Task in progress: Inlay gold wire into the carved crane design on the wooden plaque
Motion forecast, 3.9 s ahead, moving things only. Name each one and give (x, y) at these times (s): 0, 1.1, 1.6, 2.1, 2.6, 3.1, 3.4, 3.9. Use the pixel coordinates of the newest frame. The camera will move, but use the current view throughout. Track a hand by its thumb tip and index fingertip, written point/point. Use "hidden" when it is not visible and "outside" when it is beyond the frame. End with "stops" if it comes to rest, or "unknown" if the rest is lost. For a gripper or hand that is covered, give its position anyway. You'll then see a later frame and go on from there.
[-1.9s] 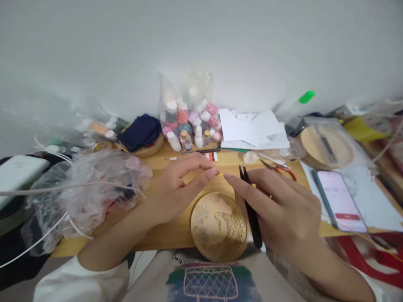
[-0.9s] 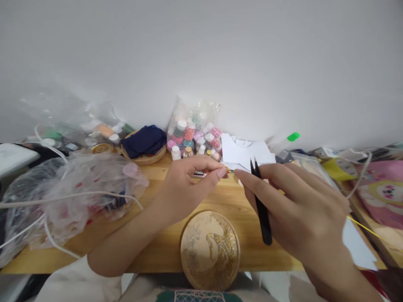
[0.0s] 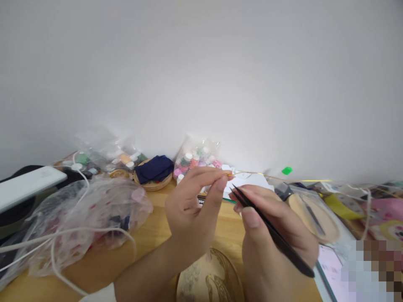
black tweezers: (273, 232) (273, 219) (272, 216) (274, 223) (262, 210) (253, 202) (248, 210) (253, 218)
thin gold wire: (296, 181) (281, 176) (280, 172) (290, 177) (289, 165) (279, 135) (268, 122) (239, 128)
left hand: (223, 177)/(236, 181) (231, 192)/(247, 186) (228, 191)/(247, 184) (227, 184)/(242, 184) (224, 178)/(230, 178) (220, 184)/(225, 191) (219, 193)/(220, 205) (219, 201)/(223, 211)
right hand: (240, 207)/(248, 195) (255, 204)/(252, 196) (256, 202)/(250, 197) (248, 196)/(246, 188) (241, 191)/(234, 186) (234, 195)/(229, 192) (230, 201)/(228, 206) (236, 209)/(228, 212)

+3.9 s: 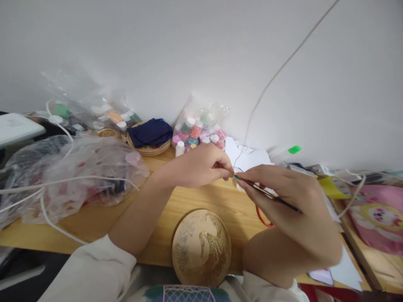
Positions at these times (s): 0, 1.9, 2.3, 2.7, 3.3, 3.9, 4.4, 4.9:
black tweezers: (268, 194) hidden (240, 218) (240, 235) (242, 257) (235, 287) (233, 280) (238, 280)
thin gold wire: (275, 75) (226, 135) (180, 188) (174, 166) (157, 191) (145, 198) (144, 219) (116, 260)
left hand: (224, 172)/(227, 183) (233, 164)/(238, 173) (218, 206)/(216, 203) (217, 220)/(218, 218) (216, 238)/(215, 237) (208, 267)/(208, 266) (207, 258)/(207, 257) (209, 263)/(213, 271)

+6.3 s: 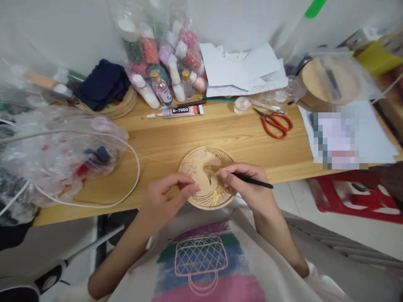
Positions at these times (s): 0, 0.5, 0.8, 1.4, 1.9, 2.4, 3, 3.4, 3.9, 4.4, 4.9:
black tweezers: (247, 180) (238, 167) (243, 163) (234, 166) (226, 168) stops
thin gold wire: (117, 179) (124, 142) (129, 136) (132, 138) (132, 139) (132, 139) (131, 138) (133, 137) stops
left hand: (197, 180)/(198, 184) (191, 159)/(199, 160) (191, 152)/(194, 156) (194, 151)/(190, 153) (193, 148)/(192, 152) (195, 149)/(190, 152) (196, 148)/(191, 152) (197, 148)/(192, 151) (198, 148)/(192, 150) stops
right hand: (218, 173)/(219, 176) (213, 164)/(213, 169) (219, 156)/(217, 159) (221, 160)/(215, 155) (215, 162)/(208, 157) (212, 162)/(206, 157) (212, 162)/(205, 158) (212, 162)/(206, 157) (212, 162)/(206, 157) (212, 162)/(206, 157) (215, 162)/(209, 155)

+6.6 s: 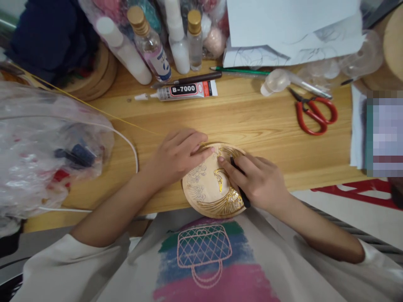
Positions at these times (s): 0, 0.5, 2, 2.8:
black tweezers: (240, 183) (238, 184) (245, 184) (251, 165)
thin gold wire: (104, 112) (110, 97) (108, 95) (117, 85)
left hand: (211, 152)/(208, 150) (212, 161)/(215, 160) stops
right hand: (227, 169)/(221, 161) (226, 169)/(221, 162) (233, 171)/(225, 159) (241, 158)/(226, 153)

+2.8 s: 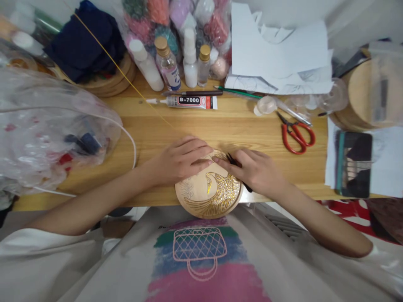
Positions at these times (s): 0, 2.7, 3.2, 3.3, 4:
thin gold wire: (135, 89) hidden (200, 114) (187, 92) (181, 105)
left hand: (206, 163)/(209, 163) (187, 134)/(196, 109) (199, 163)/(204, 145) (204, 178)/(209, 162) (207, 184)/(211, 167)

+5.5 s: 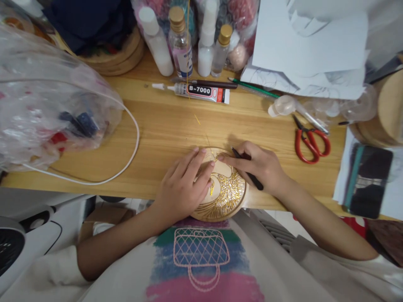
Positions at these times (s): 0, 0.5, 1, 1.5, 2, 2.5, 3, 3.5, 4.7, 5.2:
black tweezers: (247, 169) (246, 169) (232, 146) (229, 146) (230, 146) (230, 147) (229, 147) (229, 147) (228, 147) (232, 143)
thin gold wire: (190, 96) (189, 96) (174, 84) (152, 81) (140, 82) (136, 85) (131, 85) (127, 83) (129, 88) (141, 86)
right hand: (235, 165)/(220, 161) (233, 164)/(220, 162) (209, 150)/(210, 145) (204, 148)/(203, 149) (205, 148)/(203, 150) (203, 148)/(201, 148) (203, 148)/(202, 150) (203, 149)/(202, 150) (202, 149)/(201, 149) (205, 144)/(200, 141)

